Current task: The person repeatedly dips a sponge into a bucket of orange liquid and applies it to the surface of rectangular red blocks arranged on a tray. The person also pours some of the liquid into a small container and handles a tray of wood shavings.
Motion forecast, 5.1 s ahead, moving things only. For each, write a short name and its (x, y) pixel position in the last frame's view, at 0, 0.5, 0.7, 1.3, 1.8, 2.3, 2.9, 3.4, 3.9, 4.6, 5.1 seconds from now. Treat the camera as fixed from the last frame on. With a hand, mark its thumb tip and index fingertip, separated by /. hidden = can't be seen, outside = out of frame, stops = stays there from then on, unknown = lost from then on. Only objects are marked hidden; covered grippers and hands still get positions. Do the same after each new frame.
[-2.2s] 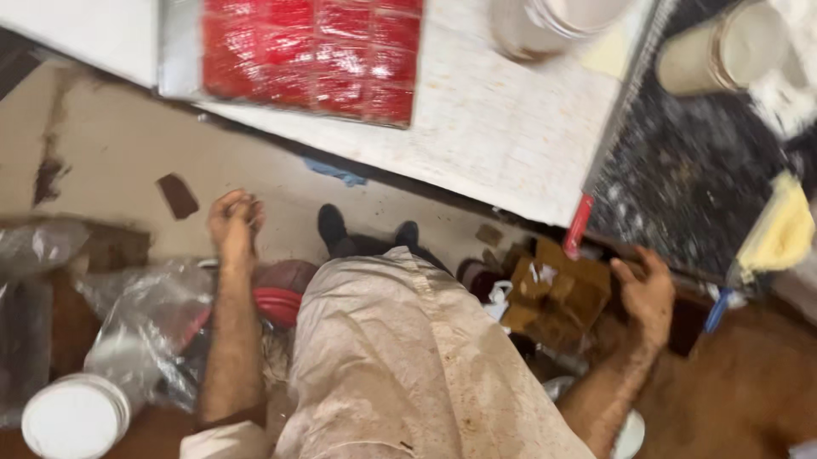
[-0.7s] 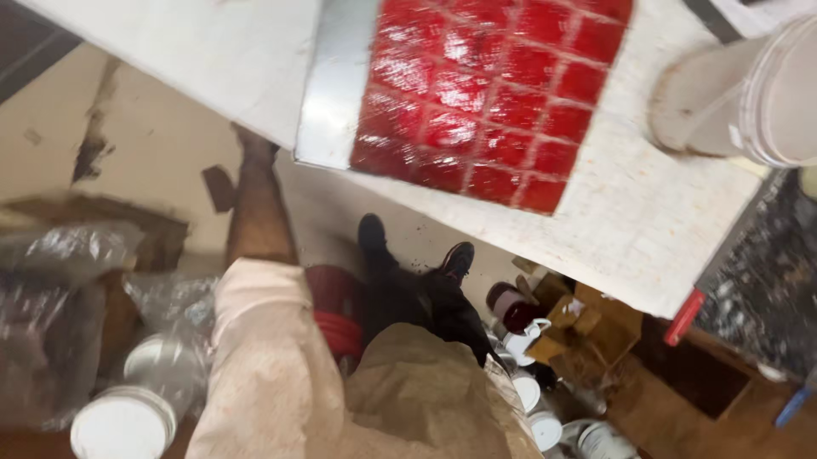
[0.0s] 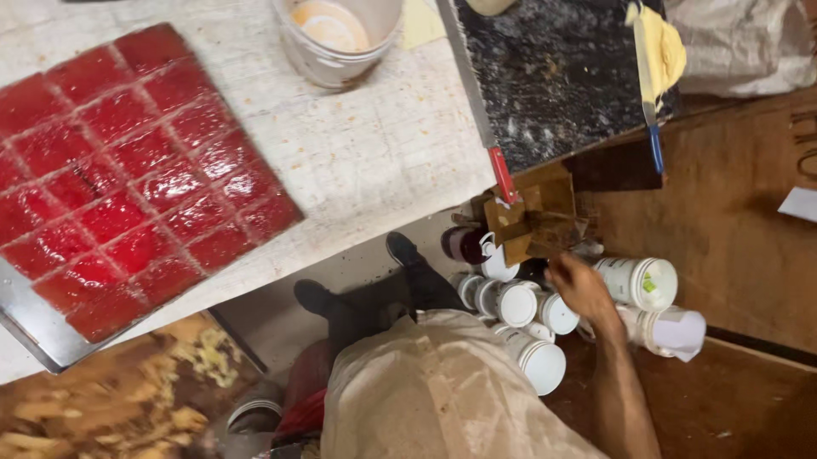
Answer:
long knife with red handle: (470, 89) (529, 88) (583, 111) (696, 96) (648, 138) (616, 111) (647, 157) (629, 198) (629, 253) (639, 113) (662, 156)
dark tray of brown shavings: (117, 389) (300, 332) (367, 293) (470, 246) (492, 232) (506, 233) (505, 230) (502, 233) (495, 230) (481, 240) (477, 239)
left hand: (173, 407)/(181, 390) (334, 376)/(336, 363) (391, 342)/(384, 332) (471, 294)/(462, 289) (485, 273)/(474, 264) (490, 267)/(482, 263) (494, 264)/(484, 259) (486, 268)/(480, 263) (479, 266)/(474, 260) (466, 281)/(458, 276) (466, 283)/(458, 276)
right hand: (549, 275)/(556, 266) (532, 185)/(535, 154) (578, 205)/(580, 207) (669, 167)/(676, 147) (654, 195)/(648, 173) (622, 137)/(615, 123) (661, 217)/(657, 197) (620, 225)/(608, 218) (646, 297)/(629, 279) (631, 154)/(628, 138) (668, 219)/(669, 197)

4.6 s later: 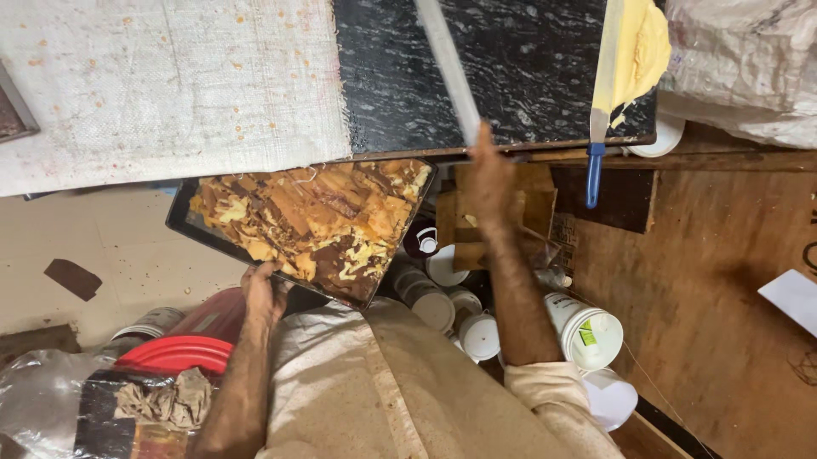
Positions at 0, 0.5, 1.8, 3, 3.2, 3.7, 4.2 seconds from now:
long knife with red handle: (461, 96) (435, 162) (106, 182) (297, 227) (249, 220) (62, 120) outside
dark tray of brown shavings: (306, 219) (262, 223) outside outside outside outside outside
left hand: (274, 264)/(271, 255) (271, 266)/(268, 255) (140, 321)/(134, 321) (101, 333)/(101, 326) (48, 338)/(40, 333) outside outside
right hand: (479, 152)/(487, 129) (484, 247)/(487, 219) (228, 222)/(210, 189) (359, 228)/(309, 223) (326, 228)/(281, 213) (175, 195)/(129, 158) outside

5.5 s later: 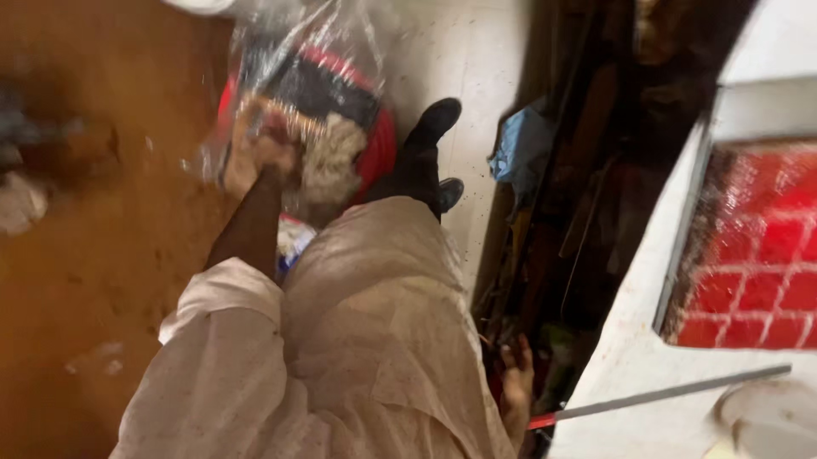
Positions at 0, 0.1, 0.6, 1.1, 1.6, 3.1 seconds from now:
crumpled beige rag: (329, 159) (328, 150) (478, 220) (417, 267) (379, 340) (430, 272)
left hand: (288, 141)/(278, 134) (301, 149)/(292, 144) (457, 217)/(447, 219) (348, 275)/(336, 267) outside/(401, 299) (413, 308)/(402, 274)
right hand: (525, 345)/(532, 334) (521, 354)/(532, 339) (542, 303)/(545, 244) (431, 218)/(433, 201) outside/(339, 360) (445, 288)/(439, 271)

